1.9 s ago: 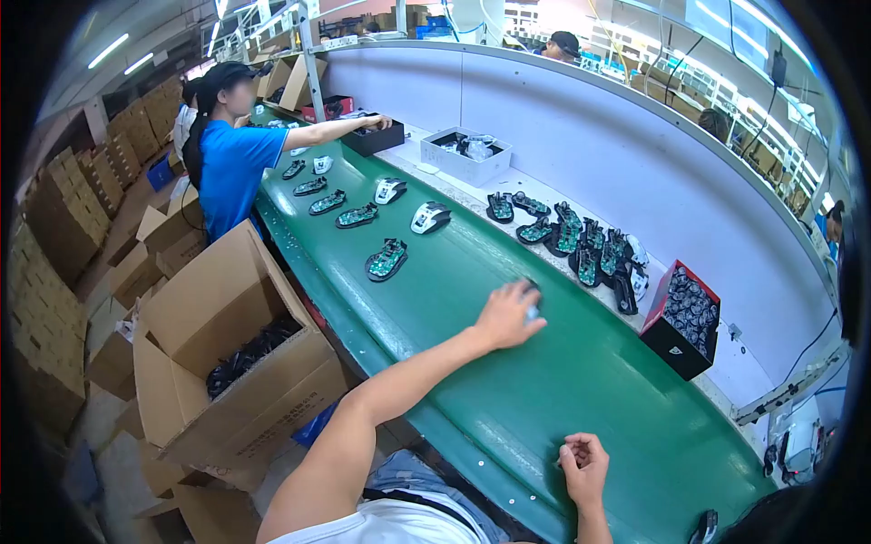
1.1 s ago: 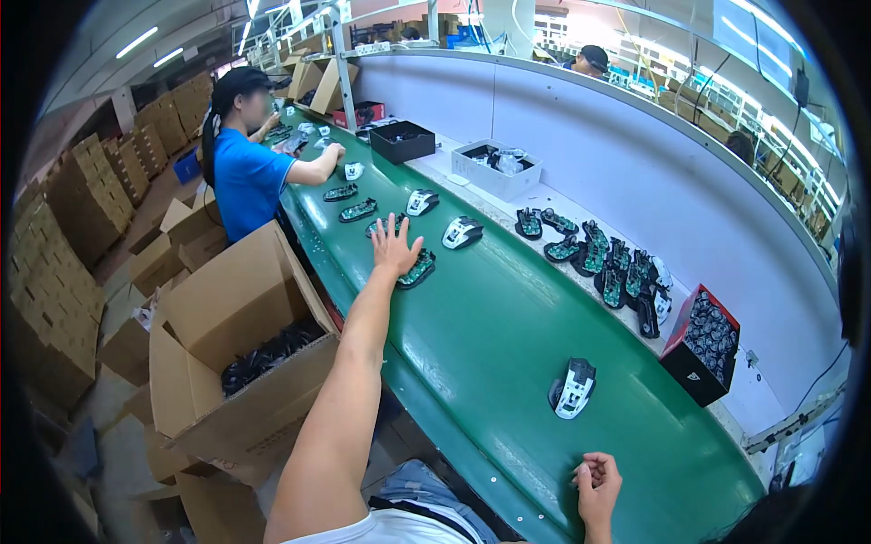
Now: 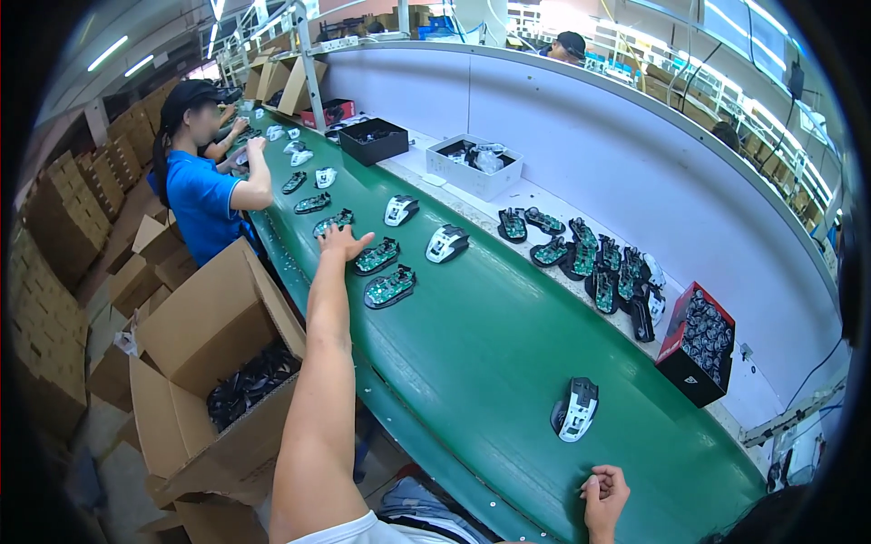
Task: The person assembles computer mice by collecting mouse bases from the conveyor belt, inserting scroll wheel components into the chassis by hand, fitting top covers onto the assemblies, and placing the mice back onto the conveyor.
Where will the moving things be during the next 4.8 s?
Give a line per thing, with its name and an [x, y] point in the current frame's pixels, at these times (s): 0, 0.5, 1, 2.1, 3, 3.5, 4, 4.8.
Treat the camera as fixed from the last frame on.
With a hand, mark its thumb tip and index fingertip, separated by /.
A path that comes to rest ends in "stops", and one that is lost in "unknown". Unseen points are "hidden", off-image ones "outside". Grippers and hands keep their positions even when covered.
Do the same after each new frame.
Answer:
black and silver mouse top cover: [576, 409] [576, 409] [576, 409] [576, 409] [576, 409] [629, 434] [667, 482] [667, 482]
black and silver mouse top cover: [446, 243] [446, 243] [446, 243] [467, 254] [462, 251] [550, 326] [636, 439] [627, 441]
black and silver mouse top cover: [400, 209] [400, 209] [400, 209] [400, 209] [438, 231] [525, 298] [616, 412] [604, 388]
mouse base with green circuit board: [389, 287] [389, 287] [406, 311] [564, 445] [581, 474] [589, 489] stops
mouse base with green circuit board: [376, 256] [376, 256] [391, 277] [493, 437] [513, 471] [552, 481] stops
mouse base with green circuit board: [333, 223] [350, 240] [371, 263] [479, 401] [514, 439] stops
left hand: [373, 236]/[346, 226] [390, 248]/[360, 226] [414, 296]/[397, 247] [467, 266]/[462, 227] [467, 235]/[456, 227] [546, 317]/[531, 294] [599, 419]/[629, 386] [594, 373]/[604, 344]
right hand: [593, 477]/[595, 473] [596, 475]/[599, 469] [593, 474]/[597, 464] [476, 437]/[482, 397] [518, 464]/[521, 438] [614, 438]/[627, 413] [609, 434]/[638, 401] [682, 340]/[699, 331]

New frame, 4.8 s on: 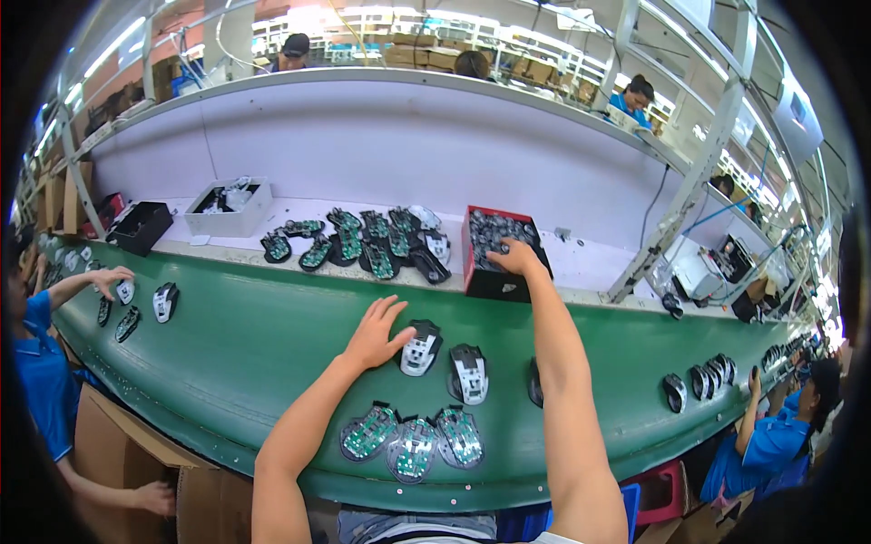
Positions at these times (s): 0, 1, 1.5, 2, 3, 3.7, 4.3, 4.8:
mouse base with green circuit board: [412, 447] [412, 447] [412, 447] [412, 447] [412, 447] [412, 447] [419, 435] [390, 425]
black scroll wheel: hidden hidden hidden hidden hidden hidden [495, 412] [449, 415]
left hand: [411, 330]/[405, 302] [396, 313]/[394, 309] [409, 321]/[410, 313] [471, 422]/[479, 398] [463, 437]/[462, 404] [455, 439]/[458, 410] [427, 456]/[437, 399] [410, 439]/[408, 390]
right hand: [485, 255]/[500, 239] [499, 225]/[502, 229] [489, 364]/[485, 360] [481, 406]/[465, 399] [487, 419]/[477, 405] [480, 423]/[464, 408] [493, 421]/[487, 402] [448, 425]/[446, 409]

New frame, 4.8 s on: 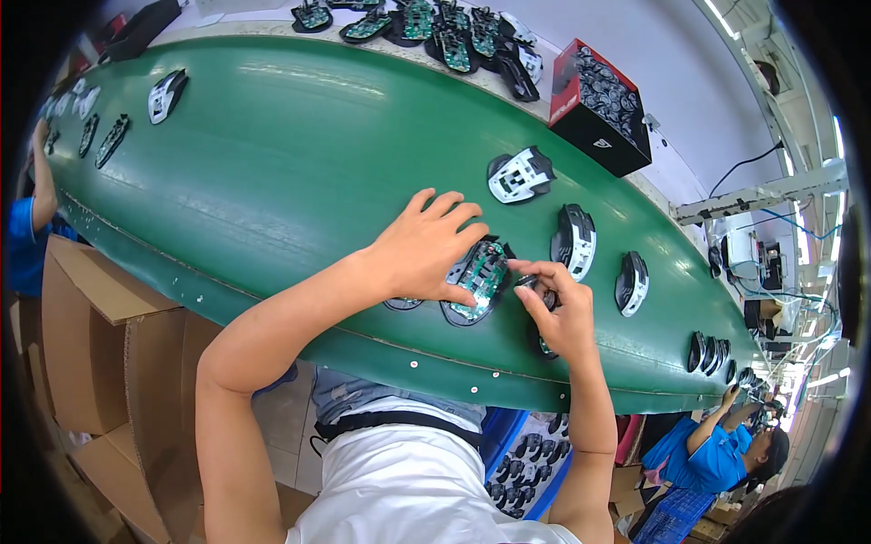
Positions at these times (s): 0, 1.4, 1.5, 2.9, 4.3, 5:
black scroll wheel: [525, 282] [505, 255] [504, 257] hidden hidden hidden
black scroll wheel: hidden hidden hidden hidden [469, 234] [436, 230]
left hand: [463, 298]/[481, 232] [475, 281]/[492, 234] [473, 304]/[500, 244] [462, 274]/[484, 243] [422, 190]/[418, 167] [408, 187]/[409, 179]
right hand: [519, 293]/[524, 272] [505, 271]/[522, 248] [498, 271]/[516, 252] [524, 290]/[503, 234] [462, 254]/[468, 224] [441, 246]/[451, 226]

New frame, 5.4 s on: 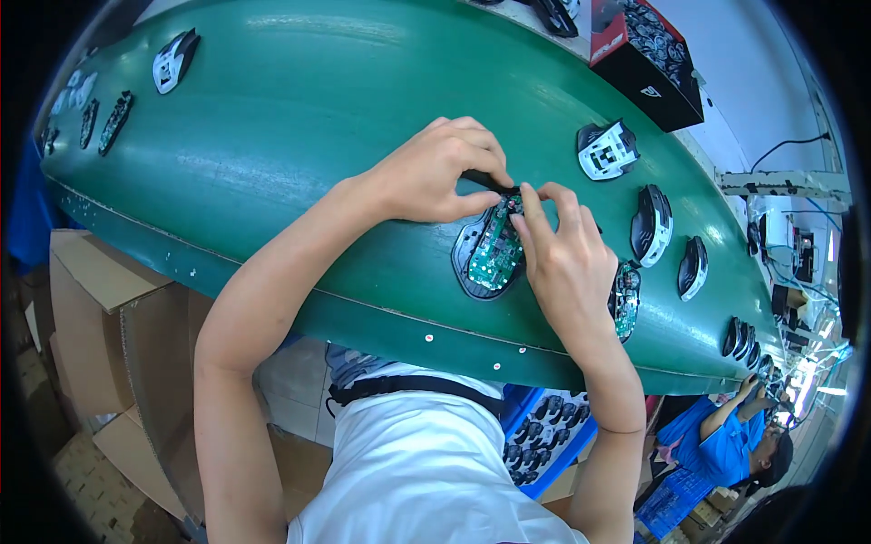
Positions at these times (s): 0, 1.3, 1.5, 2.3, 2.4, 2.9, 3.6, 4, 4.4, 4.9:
black and silver mouse top cover: [693, 268] [691, 266] [657, 290] [633, 295] [631, 297] [631, 295] [630, 295] [625, 296] [625, 300] [632, 304]
mouse base with green circuit board: [490, 246] [510, 242] stops
left hand: [488, 199]/[500, 186] [474, 135]/[449, 167] [472, 144]/[448, 171] [473, 153]/[448, 180] [475, 155]/[448, 181] [477, 158]/[447, 181] [472, 163]/[440, 182] [470, 166]/[436, 184] [459, 171]/[433, 191] [464, 182]/[432, 197]
right hand: [520, 222]/[532, 192] [677, 262]/[695, 242] [649, 289]/[671, 263] [621, 304]/[640, 272] [619, 306]/[638, 274] [627, 291]/[647, 264] [630, 290]/[646, 266] [634, 288]/[638, 263] [648, 269]/[643, 260] [653, 266]/[651, 262]

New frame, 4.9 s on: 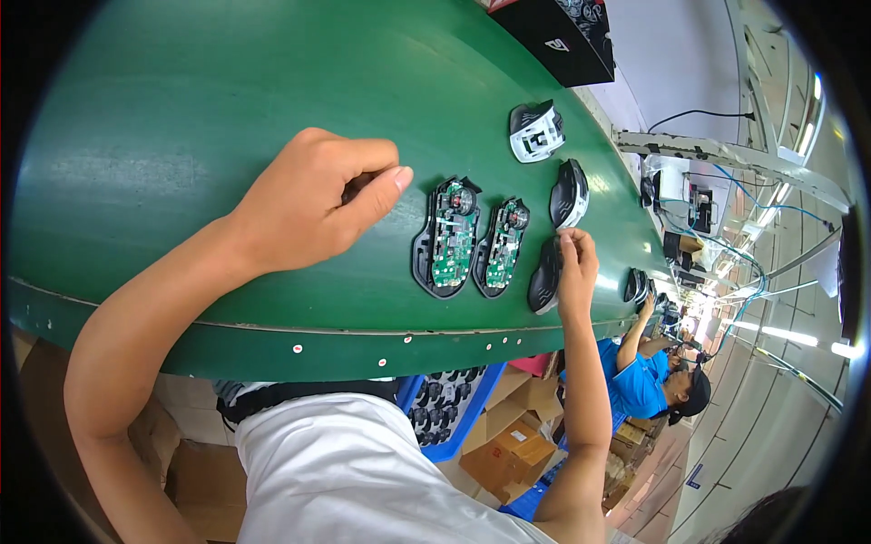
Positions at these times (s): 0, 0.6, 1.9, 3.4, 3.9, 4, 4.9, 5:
black and silver mouse top cover: [569, 194] [569, 194] [500, 244] [535, 231] stops
black and silver mouse top cover: [536, 131] [536, 131] [536, 131] [536, 131] [522, 159] [503, 224] [477, 247] [468, 253]
left hand: [403, 179]/[358, 198] [395, 179]/[343, 200] [381, 190]/[339, 206] [380, 196]/[351, 209] [351, 179]/[323, 193] [368, 190]/[337, 201] [361, 206]/[330, 212] [359, 210]/[329, 215]
right hand: [565, 238]/[562, 233] [568, 237]/[553, 237] [518, 226]/[521, 198] [566, 141]/[590, 138] [504, 165]/[512, 117] [490, 212]/[498, 161] [466, 243]/[472, 198] [475, 238]/[473, 198]

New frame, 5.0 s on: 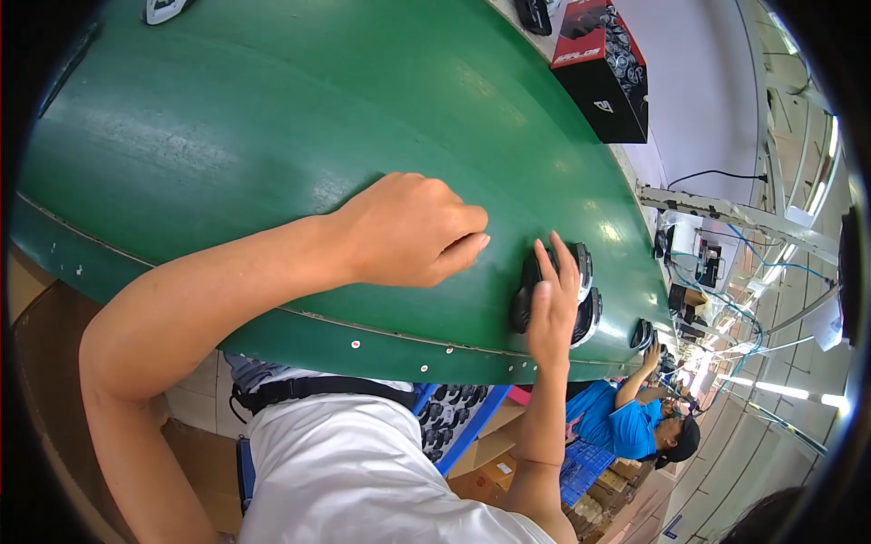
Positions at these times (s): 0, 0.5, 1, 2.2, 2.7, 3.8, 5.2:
black and silver mouse top cover: [528, 290] [533, 294] [544, 287] [472, 256] [472, 240] [544, 249] [544, 249]
left hand: [474, 245]/[443, 244] [479, 248]/[445, 248] [492, 247]/[456, 246] [463, 282]/[467, 230] [444, 238]/[423, 207] [428, 202]/[414, 204] [141, 6]/[113, 26]
right hand: [540, 279]/[540, 246] [551, 256]/[547, 225] [568, 232]/[566, 214] [471, 282]/[492, 231] [490, 233]/[501, 195] [620, 300]/[632, 293] [514, 270]/[552, 236]

